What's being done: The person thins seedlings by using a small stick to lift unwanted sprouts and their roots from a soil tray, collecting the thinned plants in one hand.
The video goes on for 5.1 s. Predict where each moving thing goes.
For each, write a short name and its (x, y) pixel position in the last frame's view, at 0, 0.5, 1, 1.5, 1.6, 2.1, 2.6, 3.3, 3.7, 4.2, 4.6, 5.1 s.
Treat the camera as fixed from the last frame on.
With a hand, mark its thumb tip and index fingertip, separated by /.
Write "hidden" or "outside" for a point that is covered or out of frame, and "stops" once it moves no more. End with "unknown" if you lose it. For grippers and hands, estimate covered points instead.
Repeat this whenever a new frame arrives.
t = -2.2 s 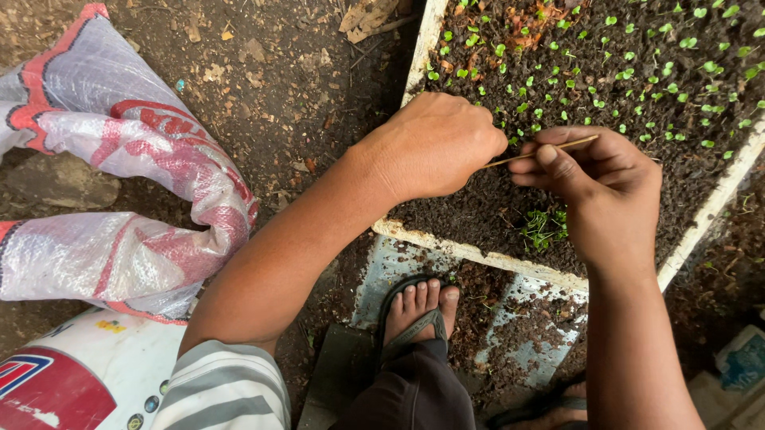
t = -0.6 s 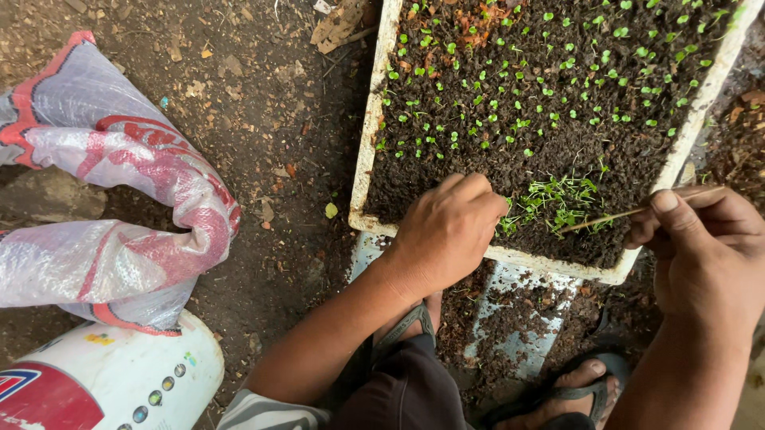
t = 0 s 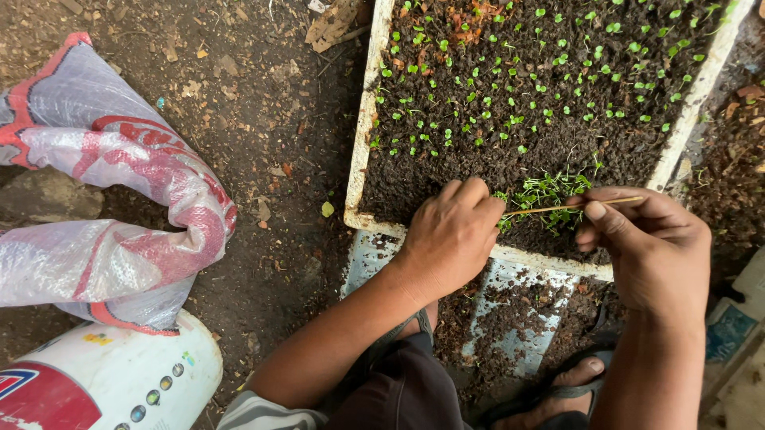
thin wooden stick: (571, 207) (570, 207) (643, 226) (581, 235) (577, 234) (549, 209) (630, 136) (517, 146) (514, 141) (505, 144) (495, 147) (576, 201)
tiny green seedling: hidden hidden (505, 220) (489, 210) (486, 208) (470, 199) (432, 150) hidden hidden hidden (447, 158) (447, 158)
left hand: (490, 225)/(491, 217) (495, 215)/(492, 213) (507, 226)/(510, 221) (500, 238)/(503, 196) (494, 241)/(493, 171) (459, 196)/(461, 192) (414, 144)/(420, 149) (433, 143)/(443, 157) (434, 137)/(439, 148) (432, 141)/(439, 151) (432, 142)/(420, 146) (465, 235)/(467, 229)
right hand: (589, 209)/(588, 199) (589, 209)/(589, 197) (588, 224)/(593, 198) (523, 239)/(523, 228) (520, 236)/(518, 227) (515, 205)/(515, 192) (635, 144)/(607, 110) (532, 142)/(527, 134) (526, 134)/(519, 126) (513, 137)/(510, 131) (499, 145)/(495, 137) (594, 196)/(591, 186)

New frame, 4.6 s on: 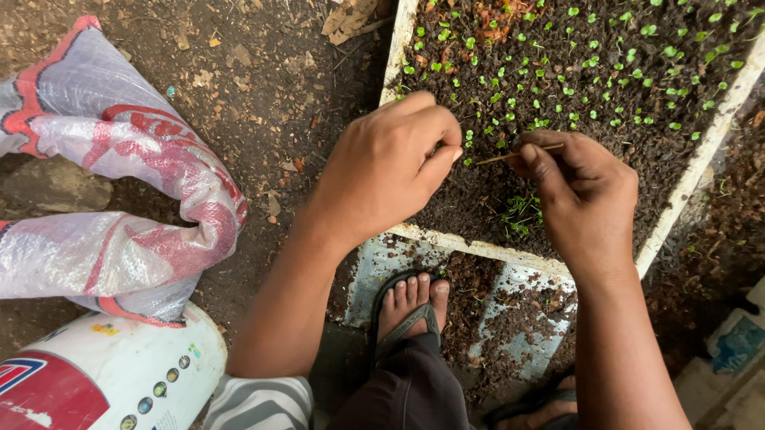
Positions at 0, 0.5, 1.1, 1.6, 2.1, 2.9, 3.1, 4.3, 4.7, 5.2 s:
thin wooden stick: (520, 154) (603, 213) (576, 224) (581, 222) (567, 224) (586, 167) (571, 152) (547, 149) (541, 153) (648, 195)
left hand: (457, 148)/(445, 151) (482, 242)/(485, 235) (507, 253)/(498, 240) (493, 242)/(493, 232) (502, 248)/(494, 236) (466, 156)/(458, 173) (492, 159)/(480, 158) (460, 131)/(471, 147) (441, 161)/(432, 160) (495, 198)/(499, 200)
right hand: (524, 152)/(520, 143) (622, 209)/(619, 198) (583, 223)/(576, 215) (592, 219)/(586, 213) (581, 219)/(573, 213) (607, 164)/(602, 152) (587, 148)/(580, 140) (553, 141)/(548, 144) (544, 151)/(542, 144) (677, 197)/(674, 182)

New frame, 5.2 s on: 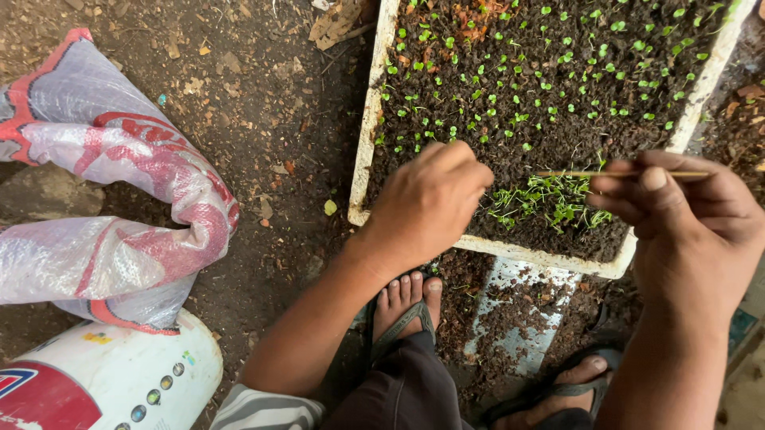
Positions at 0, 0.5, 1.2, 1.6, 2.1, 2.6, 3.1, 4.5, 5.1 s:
thin wooden stick: (622, 174) (588, 189) (627, 207) (629, 215) (630, 192) (592, 145) (549, 135) (581, 141) (574, 180)
tiny green seedling: hidden hidden hidden (560, 221) (512, 167) (492, 167) hidden (497, 149) (497, 149)
left hand: (478, 186)/(482, 187) (511, 187)/(516, 190) (531, 203)/(535, 203) (548, 223)/(560, 168) (498, 167)/(497, 168) (480, 154)/(491, 167) (478, 136)/(493, 142) (469, 160)/(467, 160) (496, 178)/(504, 176)
right hand: (647, 174)/(645, 161) (599, 184)/(593, 181) (581, 215)/(574, 191) (572, 220)/(577, 203) (574, 199)/(581, 184) (588, 152)/(584, 135) (542, 137)/(541, 132) (584, 138)/(585, 136) (578, 183)/(583, 173)

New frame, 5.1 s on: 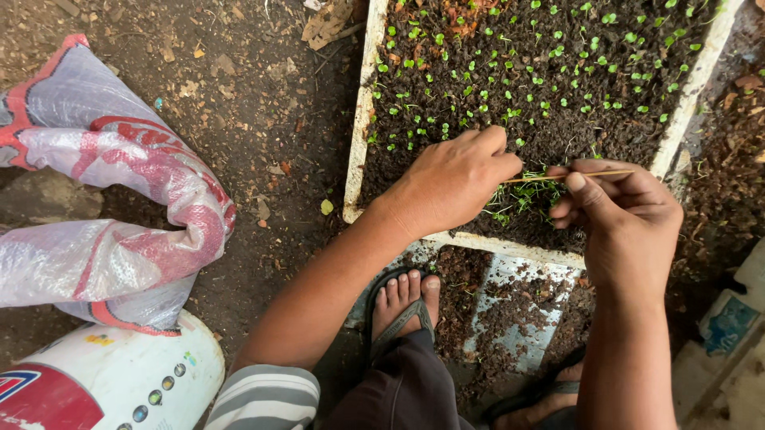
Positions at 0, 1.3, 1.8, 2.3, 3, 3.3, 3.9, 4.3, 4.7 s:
thin wooden stick: (567, 177) (585, 131) (582, 134) (555, 136) (621, 179) (577, 197) (566, 193) (509, 215) (464, 227)
tiny green seedling: hidden hidden hidden hidden hidden hidden (483, 211) (448, 233) (413, 232)
left hand: (490, 176)/(498, 173) (505, 139)/(507, 139) (504, 137)/(508, 138) (470, 130)/(463, 139) (468, 194)/(470, 196) (486, 212)/(480, 200) (467, 204)/(463, 198) (432, 230)/(436, 229) (393, 222)/(395, 213)
right hand: (571, 179)/(576, 169) (577, 129)/(578, 129) (572, 129)/(573, 132) (543, 141)/(543, 139) (633, 178)/(635, 167) (590, 199)/(591, 186) (580, 190)/(581, 184) (469, 234)/(463, 202) (428, 244)/(427, 229)

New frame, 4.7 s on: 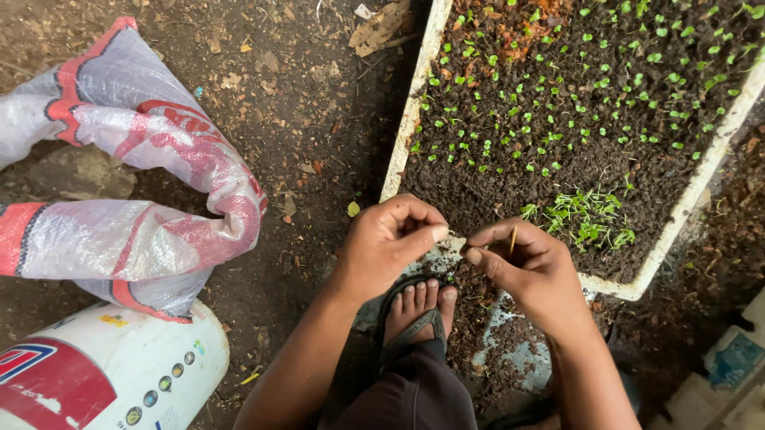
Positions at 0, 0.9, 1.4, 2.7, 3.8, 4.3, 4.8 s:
thin wooden stick: (513, 242) (467, 152) (462, 151) (488, 153) (628, 224) (632, 220) (525, 173)
tiny green seedling: (457, 242) (408, 158) (408, 158) hidden (413, 169) (413, 169) hidden
left hand: (443, 231)/(445, 222) (400, 155)/(398, 159) (402, 154)/(399, 158) (411, 160)/(383, 184) (540, 229)/(533, 231) (512, 230)/(510, 233) (386, 169)/(395, 168)
right hand: (475, 255)/(475, 240) (475, 157)/(472, 142) (467, 153)/(465, 145) (489, 157)/(490, 155) (645, 218)/(644, 212) (650, 214)/(650, 209) (532, 175)/(532, 161)

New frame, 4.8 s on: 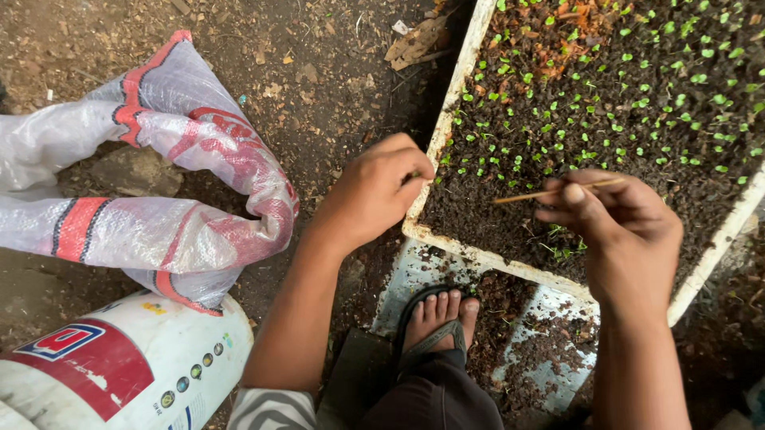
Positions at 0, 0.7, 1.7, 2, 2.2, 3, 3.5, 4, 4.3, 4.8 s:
thin wooden stick: (558, 191) (514, 161) (499, 165) (505, 167) (520, 170) (509, 176) (506, 175) (535, 177) (653, 220) (651, 241)
left hand: (420, 180)/(428, 180) (456, 174)/(457, 173) (446, 162)/(451, 171) (443, 179)/(450, 175) (443, 179)/(451, 176) (443, 184)/(454, 183) (440, 182)/(448, 186) (458, 179)/(447, 179) (513, 212)/(515, 206) (553, 226)/(554, 227)
right hand: (566, 194)/(567, 180) (512, 162)/(510, 160) (501, 163)/(497, 164) (503, 170)/(507, 163) (526, 167)/(529, 166) (512, 174)/(514, 175) (508, 174)/(507, 176) (533, 177)/(541, 177) (676, 221)/(679, 215) (673, 241)/(671, 234)

